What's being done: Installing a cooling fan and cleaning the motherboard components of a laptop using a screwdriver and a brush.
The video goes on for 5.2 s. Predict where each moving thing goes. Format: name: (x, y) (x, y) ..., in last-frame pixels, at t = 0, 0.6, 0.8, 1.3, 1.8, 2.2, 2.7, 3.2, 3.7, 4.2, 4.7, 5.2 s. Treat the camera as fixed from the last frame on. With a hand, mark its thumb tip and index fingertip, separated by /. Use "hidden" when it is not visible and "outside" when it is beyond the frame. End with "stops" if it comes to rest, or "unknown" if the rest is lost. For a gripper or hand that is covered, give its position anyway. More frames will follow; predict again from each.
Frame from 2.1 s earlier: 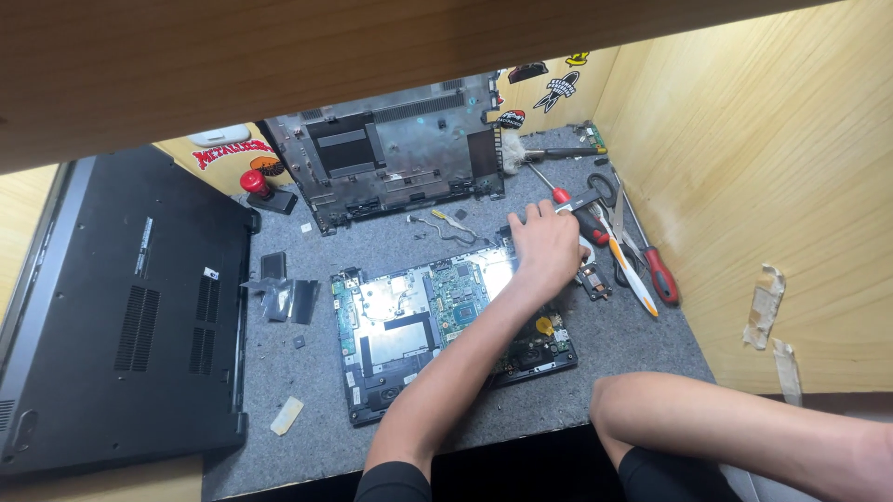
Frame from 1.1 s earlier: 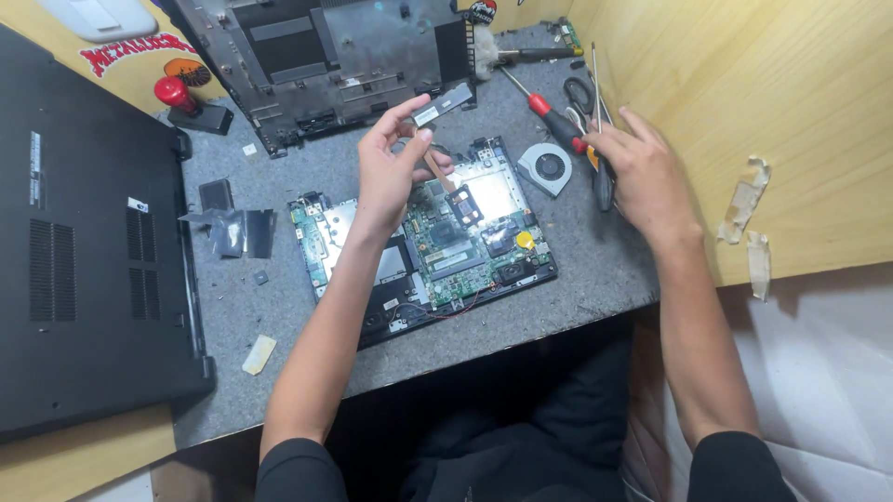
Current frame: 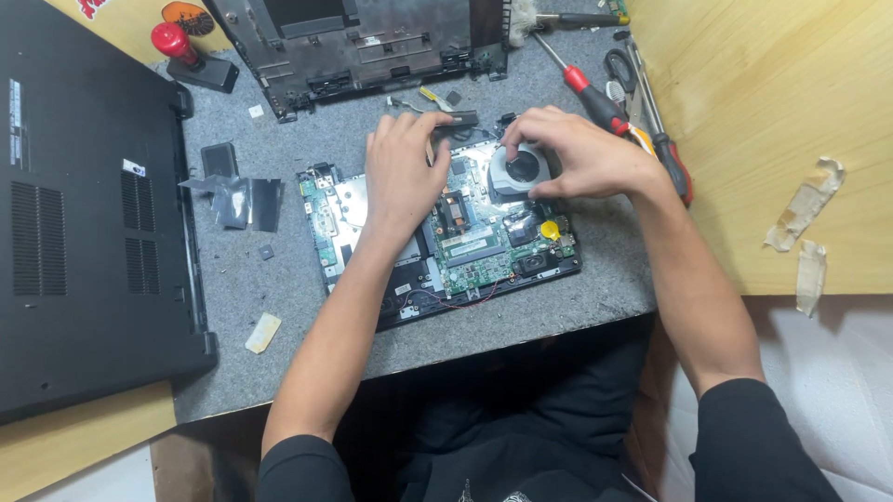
copper heat pipe heatsink: (445, 184) (446, 192) (446, 193) (444, 188) (457, 177) (472, 177) (479, 171) (474, 189) (476, 188) (474, 189) (464, 162) (455, 170)
silver laptop cooling fan: (519, 167) (520, 173) (520, 174) (538, 164) (559, 160) (569, 127) (567, 115) (576, 109) (577, 109) (575, 111) (586, 105) (585, 108)
left hand: (444, 144)/(450, 124) (445, 144)/(443, 114) (446, 145)/(446, 123) (450, 140)/(450, 122) (455, 137)/(455, 109) (469, 140)/(465, 107) (465, 136)/(460, 93) (488, 154)/(488, 123) (475, 150)/(479, 123) (473, 147)/(475, 121) (455, 124)/(448, 93) (455, 135)/(411, 80)
right hand: (533, 197)/(512, 160) (541, 197)/(518, 172) (538, 200)/(515, 166) (553, 201)/(530, 131) (565, 164)/(564, 110) (582, 129)/(578, 77) (576, 119)/(592, 78) (591, 99)/(606, 76) (594, 95)/(604, 80) (591, 96)/(601, 82) (604, 88)/(618, 75) (602, 91)/(616, 80)

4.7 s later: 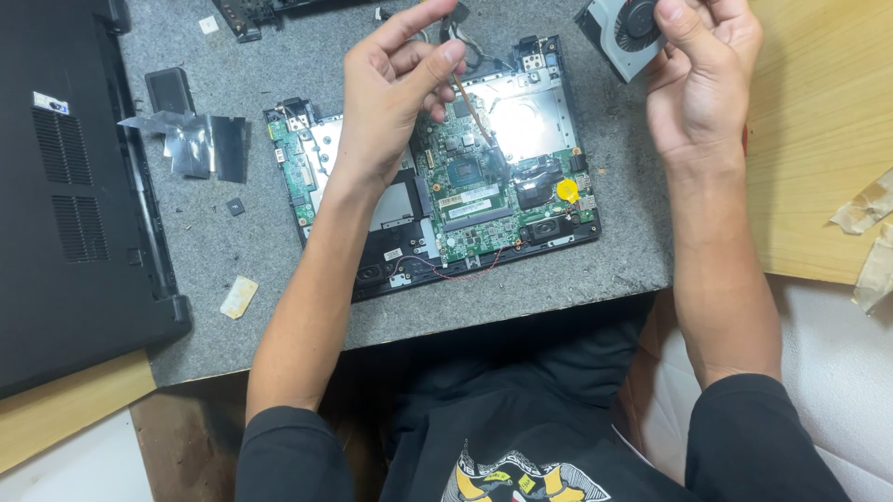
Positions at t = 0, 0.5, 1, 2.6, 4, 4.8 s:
copper heat pipe heatsink: (467, 102) (456, 112) (518, 93) (528, 158) (470, 168) (515, 161)
silver laptop cooling fan: (632, 25) (631, 28) (628, 32) (611, 43) hidden (603, 137)
left hand: (458, 50)/(450, 3) (457, 66)/outside (513, 128)/(474, 3) (471, 194)/(466, 169) (446, 179)/(445, 153) (450, 168)/(437, 160)
right hand: (660, 1)/outside (657, 5)/outside (653, 8)/outside (634, 14)/outside (479, 181)/(479, 161) (579, 44)/(586, 46)

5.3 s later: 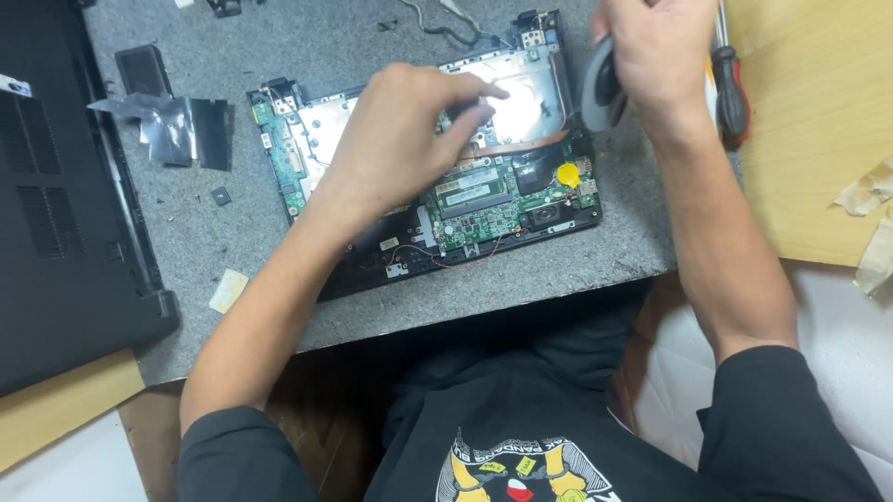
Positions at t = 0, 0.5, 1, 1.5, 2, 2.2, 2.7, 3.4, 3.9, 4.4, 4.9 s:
silver laptop cooling fan: (603, 84) (500, 46) (518, 78) (524, 90) stops
left hand: (496, 112)/(508, 98) (485, 64)/outside (480, 89)/(486, 37) (514, 125)/(511, 42) (530, 134)/(522, 59) (533, 140)/(519, 71) (535, 137)/(530, 72) (465, 79)/(474, 78) (479, 145)/(472, 109) (472, 110)/(465, 102) (483, 122)/(485, 117)
right hand: outside/(603, 32) outside (535, 89)/(521, 31) (529, 86)/(534, 54) (568, 53)/(575, 33) (575, 75)/(575, 59) (566, 80)/(570, 72) (539, 88)/(580, 72) stops

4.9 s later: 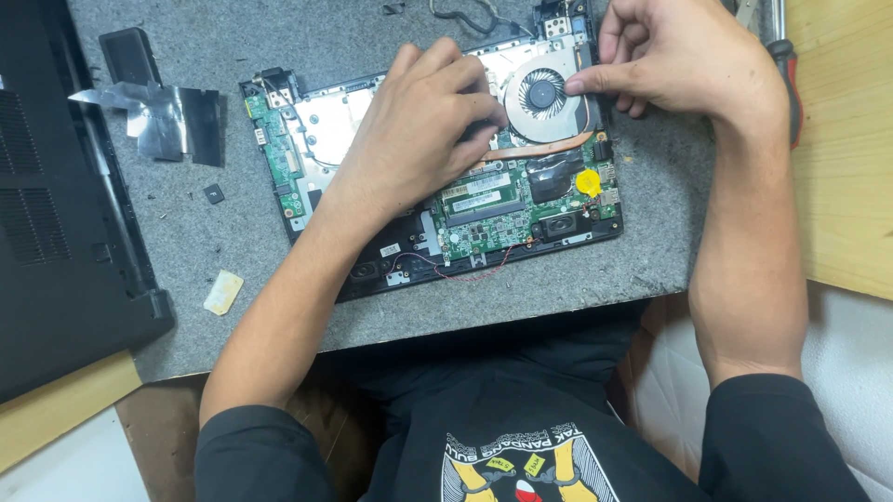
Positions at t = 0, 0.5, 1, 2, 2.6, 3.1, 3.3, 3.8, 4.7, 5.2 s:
left hand: (496, 128)/(498, 121) (491, 126)/(492, 115) (505, 126)/(490, 112) (505, 139)/(501, 123) (485, 119)/(483, 123) (504, 124)/(483, 117) (496, 131)/(468, 146) (493, 152)/(473, 158) (503, 163)/(497, 134) (489, 143)/(480, 152)

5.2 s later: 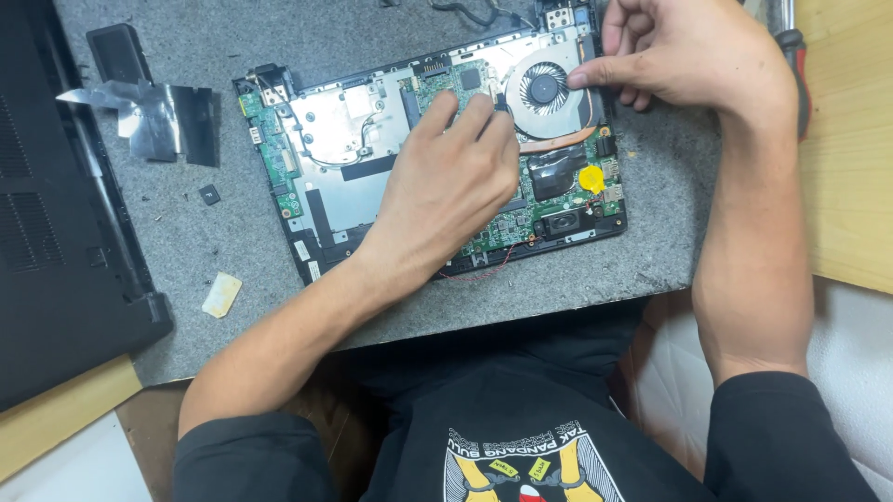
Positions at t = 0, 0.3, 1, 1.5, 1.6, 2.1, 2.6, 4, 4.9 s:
left hand: (489, 138)/(480, 148) (473, 145)/(486, 127) (483, 136)/(489, 125) (484, 123)/(480, 125) (483, 129)/(492, 132) (474, 131)/(497, 120) (490, 143)/(476, 157) (497, 108)/(489, 116) (463, 106)/(465, 104)
right hand: (569, 80)/(615, 59) (565, 83)/(614, 61) (564, 85)/(614, 62) (565, 84)/(613, 59) (565, 81)/(615, 58) (564, 79)/(612, 60) (566, 79)/(618, 60) (565, 80)/(616, 67) (492, 121)/(495, 107)

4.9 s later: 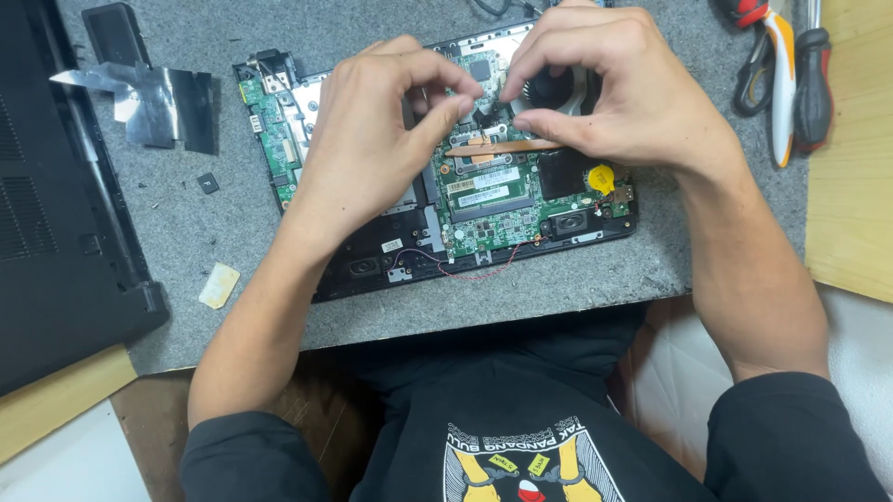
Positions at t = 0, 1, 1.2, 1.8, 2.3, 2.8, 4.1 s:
silver laptop cooling fan: (548, 86) (558, 88) (560, 90) (560, 89) (558, 97) (557, 110) (561, 95)
left hand: (475, 98)/(478, 97) (517, 101)/(495, 94) (514, 117)/(509, 105) (505, 128)/(506, 108) (522, 84)/(504, 90) (511, 95)/(489, 105) (509, 115)/(497, 100)
right hand: (505, 116)/(509, 101) (535, 128)/(522, 89) (541, 125)/(523, 91) (548, 123)/(530, 91) (524, 94)/(516, 50) (507, 107)/(516, 96) (527, 109)/(524, 105)

